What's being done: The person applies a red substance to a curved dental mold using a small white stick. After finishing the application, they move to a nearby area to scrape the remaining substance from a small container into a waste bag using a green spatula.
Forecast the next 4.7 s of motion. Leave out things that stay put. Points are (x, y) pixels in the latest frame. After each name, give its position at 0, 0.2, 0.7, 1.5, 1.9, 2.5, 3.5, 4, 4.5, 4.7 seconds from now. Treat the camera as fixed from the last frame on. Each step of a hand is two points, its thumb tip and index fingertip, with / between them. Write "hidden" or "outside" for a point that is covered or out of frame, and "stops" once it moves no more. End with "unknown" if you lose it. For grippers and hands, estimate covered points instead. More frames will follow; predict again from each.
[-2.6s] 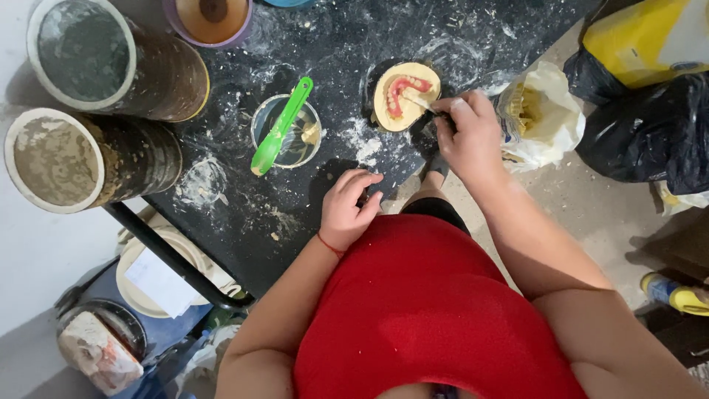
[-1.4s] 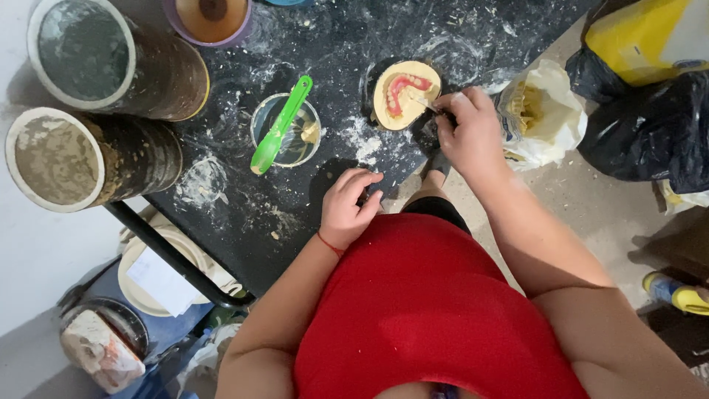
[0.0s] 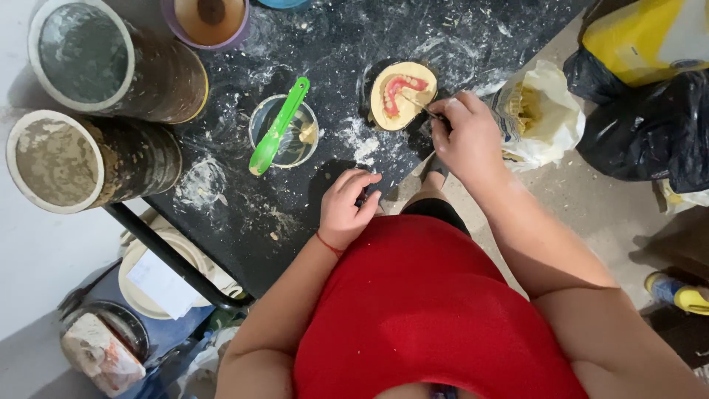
small metal spatula knife: (427, 110) (429, 111) (427, 110) (425, 108) (436, 114) (454, 120) (401, 120) (367, 120) (426, 126) (419, 123)
left hand: (377, 192)/(378, 178) (378, 192)/(377, 179) (377, 191)/(378, 178) (377, 190)/(377, 178) (378, 191)/(378, 179) (377, 192)/(379, 179) (312, 152)/(252, 110) (341, 168)/(290, 140) (381, 205)/(378, 185) (375, 202)/(376, 183)
right hand: (438, 117)/(433, 109) (440, 124)/(439, 113) (437, 124)/(436, 112) (438, 118)/(433, 109) (445, 123)/(443, 112) (462, 131)/(461, 121) (344, 131)/(336, 136) (376, 122)/(373, 112) (436, 129)/(434, 123) (426, 120)/(428, 117)

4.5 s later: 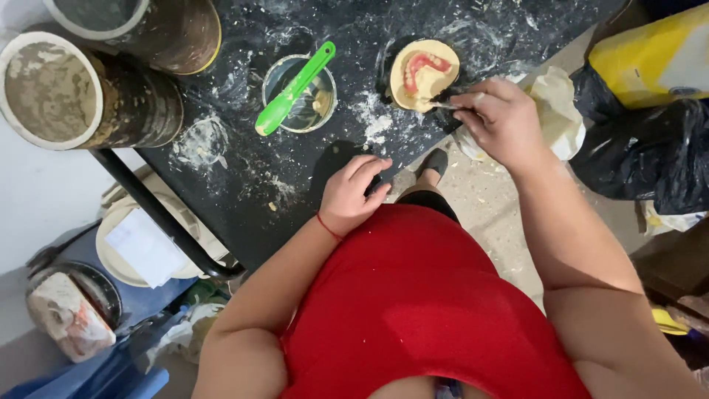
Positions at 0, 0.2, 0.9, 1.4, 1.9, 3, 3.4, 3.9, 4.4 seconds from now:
small metal spatula knife: (446, 106) (440, 101) (433, 106) (431, 102) (428, 104) (444, 104) (440, 114) (449, 110) (449, 104)
right hand: (456, 110)/(455, 103) (448, 99)/(450, 96) (448, 101)/(445, 101) (454, 95)/(441, 96) (447, 111)/(440, 110) (455, 114)/(452, 104) (448, 117)/(447, 112) (457, 115)/(456, 109) (459, 107)/(458, 103)

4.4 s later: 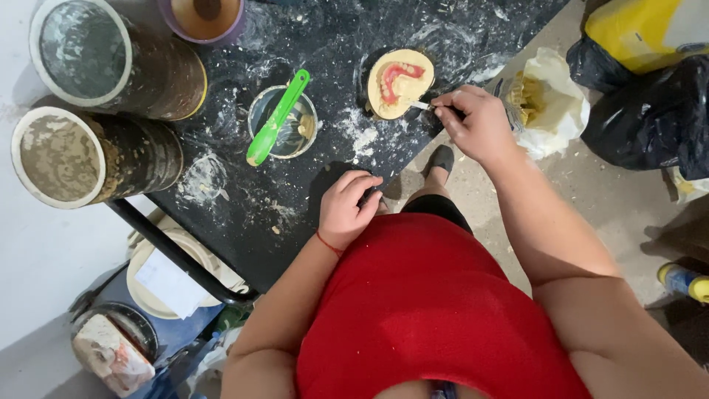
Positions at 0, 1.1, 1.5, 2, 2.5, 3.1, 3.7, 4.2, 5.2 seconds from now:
small metal spatula knife: (430, 107) (438, 105) (423, 115) (429, 107) (426, 101) (448, 98) (432, 105) (426, 126) (320, 116)
left hand: (378, 192)/(380, 181) (377, 192)/(378, 181) (377, 192)/(379, 183) (377, 192)/(379, 182) (378, 192)/(379, 182) (377, 193)/(378, 183) (378, 192)/(379, 182) (378, 194)/(379, 183) (321, 117)/(261, 73)
right hand: (440, 109)/(439, 105) (448, 110)/(445, 105) (433, 121)/(433, 117) (438, 109)/(435, 105) (436, 103)/(433, 99) (457, 102)/(452, 97) (439, 111)/(439, 106) (434, 128)/(433, 125) (331, 112)/(327, 111)

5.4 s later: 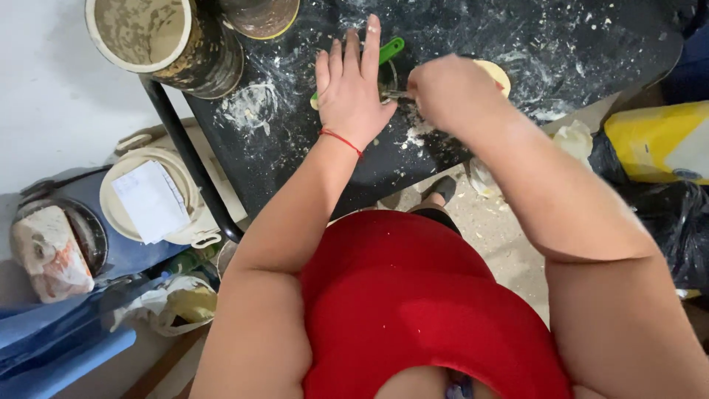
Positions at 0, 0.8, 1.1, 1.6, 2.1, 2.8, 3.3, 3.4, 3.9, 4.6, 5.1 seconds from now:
small metal spatula knife: (403, 94) (536, 88) (513, 41) (503, 94) (506, 112) (501, 117) (499, 120) (503, 117) (506, 117) (507, 104) (500, 104)
yellow plaster dental mold with red denture: (494, 78) (479, 87) (470, 100) (460, 106) (457, 109) stops
left hand: (394, 101)/(370, 24) (475, 147)/(449, 60) (480, 230)/(487, 139) (442, 141)/(453, 69) (443, 141)/(452, 67) (434, 171)/(432, 108) (426, 178)/(430, 140) stops
right hand: (429, 96)/(419, 98) (541, 91)/(523, 103) (514, 49)/(504, 64) (508, 101)/(509, 91) (513, 118)/(514, 109) (509, 123)/(508, 117) (504, 124)/(508, 124) (510, 123)/(510, 120) (513, 121)/(514, 117) (517, 103)/(515, 103) (513, 104)/(509, 100)

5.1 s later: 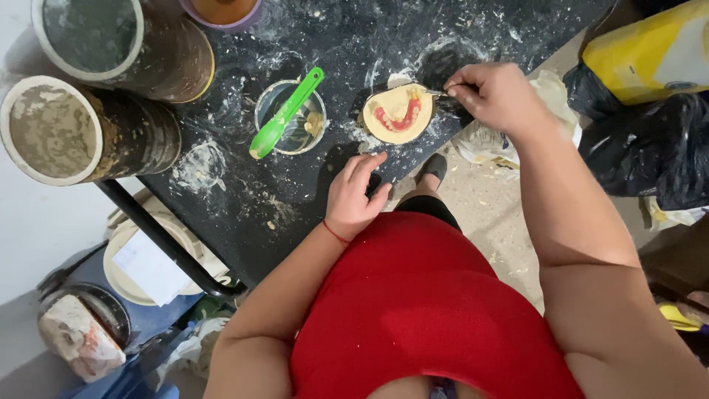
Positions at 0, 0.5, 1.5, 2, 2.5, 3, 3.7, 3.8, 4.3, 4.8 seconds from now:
small metal spatula knife: (442, 93) (450, 90) (444, 90) (450, 102) (449, 100) (452, 101) (449, 109) (449, 112) (431, 130) (335, 123)
left hand: (385, 184)/(384, 155) (385, 184)/(385, 156) (386, 185)/(386, 158) (386, 185)/(386, 158) (387, 184)/(386, 158) (387, 185)/(388, 160) (385, 185)/(388, 162) (387, 184)/(388, 162) (356, 170)/(351, 149) (321, 137)/(269, 78)
right hand: (454, 91)/(450, 87) (459, 96)/(457, 87) (452, 95)/(451, 88) (459, 105)/(455, 100) (458, 103)/(457, 97) (459, 101)/(461, 97) (457, 111)/(456, 109) (453, 115)/(456, 114) (437, 131)/(438, 127) (359, 134)/(354, 127)

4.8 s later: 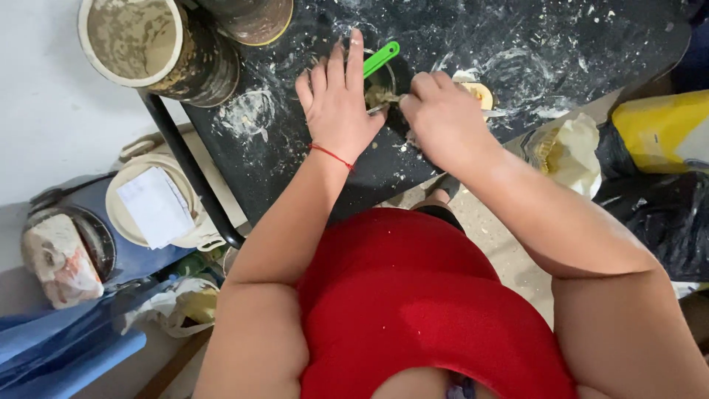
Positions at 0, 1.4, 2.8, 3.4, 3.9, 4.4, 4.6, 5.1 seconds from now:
small metal spatula knife: (399, 99) (508, 112) (508, 100) (491, 144) (382, 90) (487, 87) (540, 103) (538, 105)
yellow plaster dental mold with red denture: (476, 98) (476, 98) (476, 98) (476, 98) (476, 98) (476, 98) (476, 98) (458, 107)
left hand: (376, 111)/(354, 35) (427, 181)/(434, 172) (427, 180)/(434, 175) (428, 186)/(433, 177) (392, 105)/(349, 26) (395, 116)/(355, 33) (419, 136)/(402, 84) (441, 141)/(420, 71)
right hand: (418, 115)/(417, 106) (513, 119)/(514, 109) (516, 103)/(513, 96) (495, 150)/(496, 145) (399, 100)/(386, 87) (493, 97)/(491, 84) (545, 108)/(536, 121) (539, 111)/(527, 116)

